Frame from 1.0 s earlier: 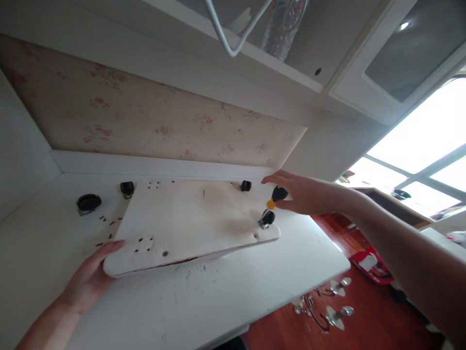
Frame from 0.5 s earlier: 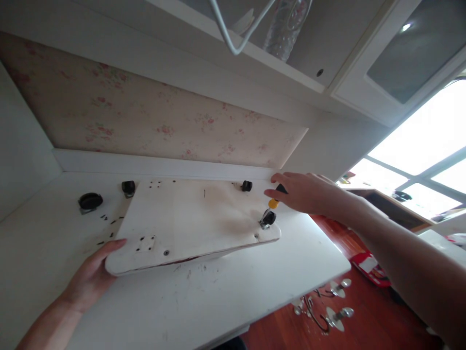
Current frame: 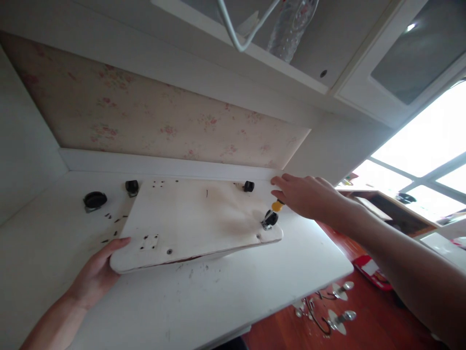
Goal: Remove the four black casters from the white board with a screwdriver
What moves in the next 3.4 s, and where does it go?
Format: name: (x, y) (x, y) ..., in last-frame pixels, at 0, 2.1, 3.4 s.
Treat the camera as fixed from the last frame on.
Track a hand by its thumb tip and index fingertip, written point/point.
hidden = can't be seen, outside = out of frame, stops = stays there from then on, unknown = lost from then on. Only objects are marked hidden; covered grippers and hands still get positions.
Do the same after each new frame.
yellow and black screwdriver: (277, 206) (271, 207) (275, 195)
right hand: (276, 192)/(275, 188) (275, 197)/(271, 194) (291, 182)/(289, 187)

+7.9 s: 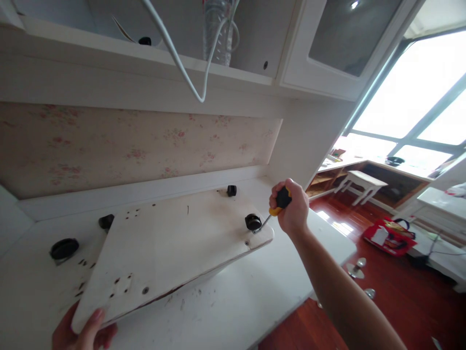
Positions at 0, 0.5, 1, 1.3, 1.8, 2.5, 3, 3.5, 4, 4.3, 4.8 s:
yellow and black screwdriver: (275, 209) (270, 205) (272, 209) (274, 211) (274, 207) (273, 202) (272, 205) (276, 205) (277, 202) (275, 200) (275, 192)
right hand: (288, 179)/(281, 191) (282, 175)/(277, 181) (291, 178)/(281, 187) (270, 188)/(281, 192) (278, 180)/(281, 185) (267, 186)/(279, 196) (271, 195)/(272, 197) (265, 204)/(266, 197) (263, 203)/(259, 200) (262, 201)/(260, 199) (289, 227)/(283, 226)

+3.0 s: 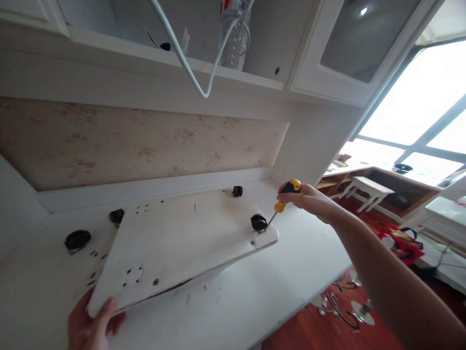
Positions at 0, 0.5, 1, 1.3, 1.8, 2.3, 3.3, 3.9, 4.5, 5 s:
yellow and black screwdriver: (280, 206) (284, 206) (285, 203) (283, 201) (284, 193) (283, 198) (282, 210) (286, 206) (284, 211) (293, 208)
right hand: (280, 196)/(280, 198) (273, 205)/(273, 198) (271, 203)/(267, 201) (270, 201)/(267, 199) (295, 229)/(289, 227) (282, 242)/(278, 232) stops

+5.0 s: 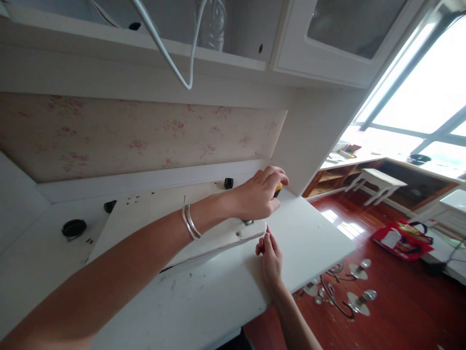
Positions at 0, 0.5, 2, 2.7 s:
yellow and black screwdriver: (269, 198) (259, 193) (252, 203) (230, 205)
left hand: (274, 199)/(290, 188) (280, 190)/(283, 182) (257, 202)/(256, 185) (233, 195)/(224, 191)

